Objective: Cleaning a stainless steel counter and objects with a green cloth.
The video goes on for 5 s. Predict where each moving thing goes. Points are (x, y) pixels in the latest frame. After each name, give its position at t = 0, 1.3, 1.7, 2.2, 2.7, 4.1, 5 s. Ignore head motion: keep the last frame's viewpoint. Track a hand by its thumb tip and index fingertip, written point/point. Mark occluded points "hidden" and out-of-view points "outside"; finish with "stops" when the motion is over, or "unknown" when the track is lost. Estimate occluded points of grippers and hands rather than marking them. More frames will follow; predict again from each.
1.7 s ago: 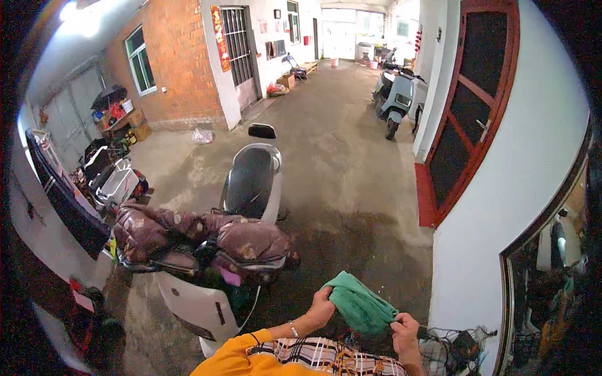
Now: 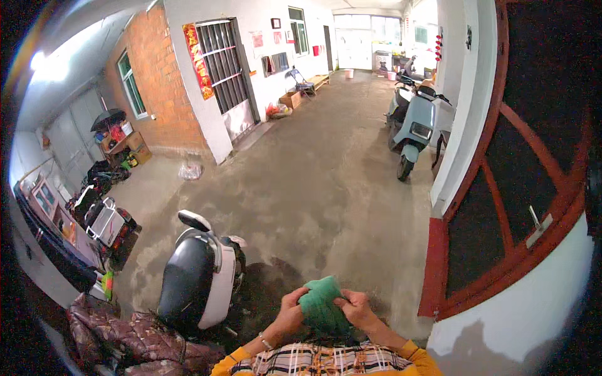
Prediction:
green cloth: (323, 304) (344, 242) (345, 189) (377, 171) (402, 150) (421, 128) (432, 120)
left hand: (316, 302)/(322, 292) (328, 246)/(328, 242) (343, 196)/(336, 192) (375, 163)/(373, 161) (395, 143)/(396, 144) (362, 131)/(362, 134) (368, 119)/(369, 121)
right hand: (337, 301)/(333, 292) (367, 229)/(358, 227) (358, 200)/(354, 182) (386, 178)/(384, 171) (416, 149)/(416, 139) (423, 125)/(425, 123) (431, 123)/(435, 118)

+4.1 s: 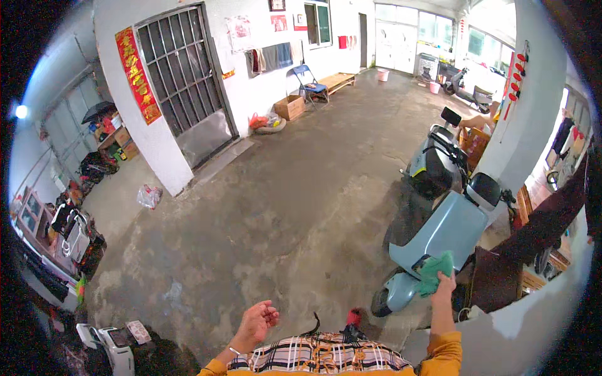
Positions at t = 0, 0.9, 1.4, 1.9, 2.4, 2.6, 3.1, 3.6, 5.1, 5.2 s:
green cloth: (435, 273) (469, 230) (454, 237) (450, 273) (436, 276) (429, 267) (395, 249) (373, 266) (207, 328) (206, 337)
left hand: (265, 304)/(271, 301) (308, 260)/(312, 260) (315, 253)/(320, 253) (319, 251)/(324, 251) (324, 251)/(329, 251) (322, 253)/(326, 253) (308, 269)/(312, 267) (293, 309)/(294, 306) outside outside
right hand: (441, 270)/(448, 261) (465, 234)/(476, 226) (457, 247)/(460, 232) (454, 267)/(457, 267) (427, 277)/(430, 273) (422, 273)/(427, 265) (396, 260)/(396, 251) (387, 272)/(374, 263) (200, 323)/(203, 327) (199, 332)/(202, 336)

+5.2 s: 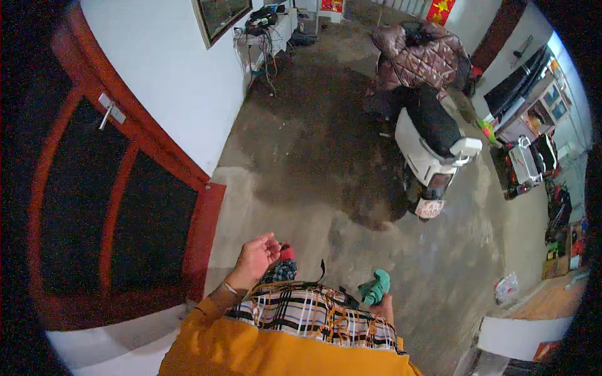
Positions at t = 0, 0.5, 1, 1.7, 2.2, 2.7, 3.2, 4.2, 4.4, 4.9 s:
green cloth: (374, 288) (383, 255) (382, 160) (340, 82) (323, 75) (304, 44) (284, 15) stops
left hand: (266, 236)/(273, 234) (265, 115)/(274, 111) (283, 70)/(282, 67) (260, 14)/(257, 16) (247, 15)/(245, 18) (256, 5)/(254, 7) (267, 3)/(267, 3) unknown
right hand: (383, 286)/(378, 286) (387, 243)/(381, 241) (389, 159)/(384, 161) (343, 80)/(341, 81) (332, 70)/(326, 73) (309, 39)/(308, 45) (289, 20)/(280, 8) stops

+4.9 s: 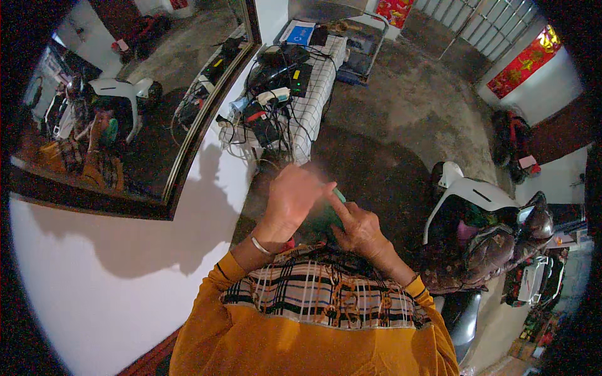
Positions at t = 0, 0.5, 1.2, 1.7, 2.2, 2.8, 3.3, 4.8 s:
green cloth: (325, 214) (334, 218) (358, 201) (391, 149) (398, 101) (419, 75) outside outside
left hand: (296, 165)/(295, 181) (320, 174)/(319, 183) (349, 160)/(347, 166) (335, 141)/(332, 143) (406, 100)/(405, 88) (403, 62)/(404, 65) (365, 44)/(366, 45) (352, 10)/(348, 7)
right hand: (340, 227)/(331, 190) (346, 226)/(336, 192) (372, 215)/(367, 185) (404, 152)/(403, 141) (404, 113)/(403, 104) (427, 70)/(422, 72) (374, 4)/outside outside

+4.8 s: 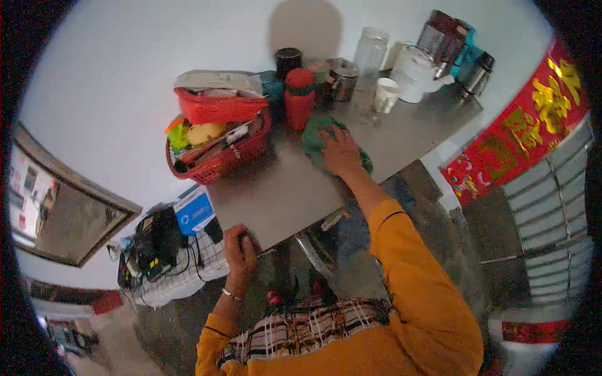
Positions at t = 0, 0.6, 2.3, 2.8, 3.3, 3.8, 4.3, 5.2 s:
green cloth: (329, 141) (301, 161) hidden (327, 169) (287, 176) (313, 182) (425, 122) (443, 127)
left hand: (245, 237)/(245, 227) (255, 239)/(251, 230) (295, 210)/(284, 205) (252, 231)/(241, 220) (253, 233)/(244, 221) (245, 234)/(236, 223) (283, 211)/(285, 204) (373, 189)/(381, 202)
right hand: (326, 149)/(327, 130) (288, 173)/(288, 154) (277, 163)/(267, 151) (335, 176)/(320, 160) (287, 180)/(278, 162) (329, 200)/(314, 186) (427, 128)/(423, 114) (402, 192)/(388, 180)

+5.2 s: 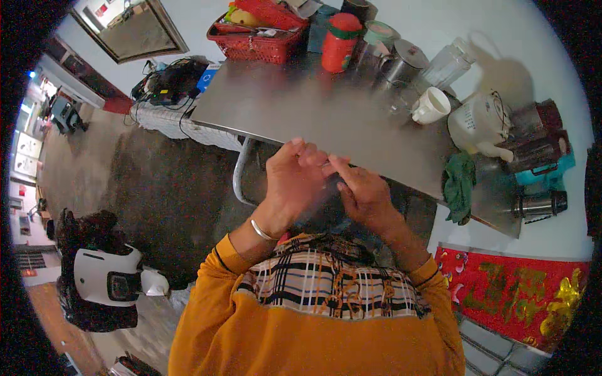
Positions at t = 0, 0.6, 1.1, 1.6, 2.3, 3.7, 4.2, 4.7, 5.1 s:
left hand: (299, 135)/(296, 154) (283, 144)/(282, 161) (283, 157)/(285, 172) (274, 159)/(278, 167) (290, 148)/(290, 164) (270, 148)/(273, 161) (278, 153)/(273, 171) (287, 154)/(282, 169) (303, 154)/(307, 163)
right hand: (344, 183)/(337, 156) (323, 186)/(306, 164) (322, 184)/(310, 159) (322, 203)/(310, 179) (330, 188)/(327, 163) (322, 181)/(308, 160) (324, 191)/(310, 167) (365, 197)/(367, 172) (449, 187)/(460, 172)

